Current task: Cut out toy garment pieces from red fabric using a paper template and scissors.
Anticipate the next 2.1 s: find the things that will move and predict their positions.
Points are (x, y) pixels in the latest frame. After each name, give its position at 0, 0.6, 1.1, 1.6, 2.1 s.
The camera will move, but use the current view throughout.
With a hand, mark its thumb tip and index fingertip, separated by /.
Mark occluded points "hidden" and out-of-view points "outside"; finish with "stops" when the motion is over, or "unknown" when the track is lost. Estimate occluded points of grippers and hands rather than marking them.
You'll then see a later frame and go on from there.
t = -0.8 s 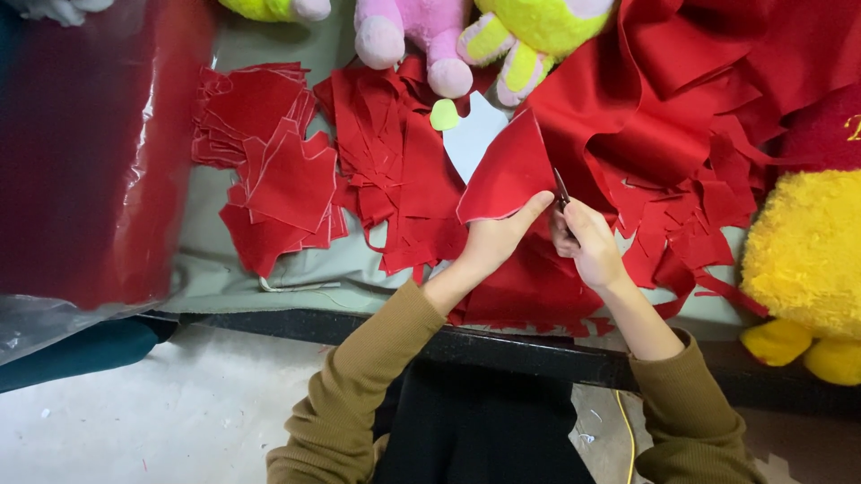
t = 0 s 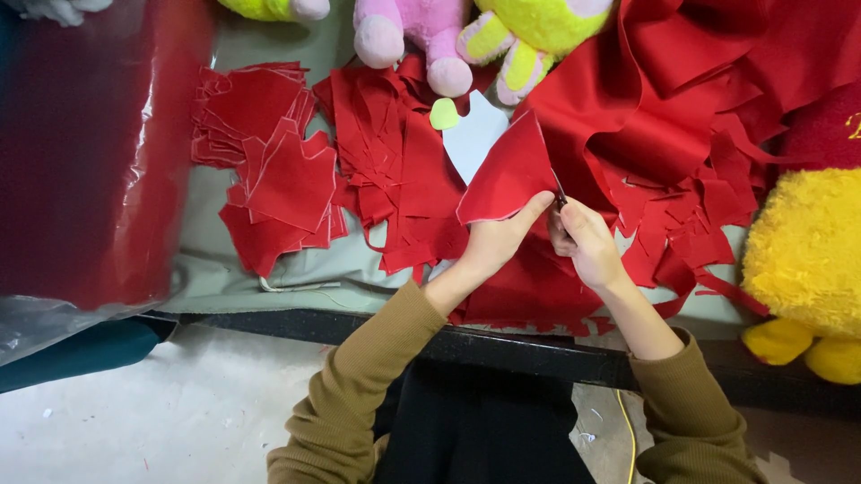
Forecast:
black-handled scissors: (561, 196) (562, 194) (559, 195) (558, 195) (580, 186)
right hand: (564, 202)/(555, 229) (564, 204)/(557, 230) (563, 203)/(559, 232) (562, 204)/(560, 233) (582, 197)/(564, 217)

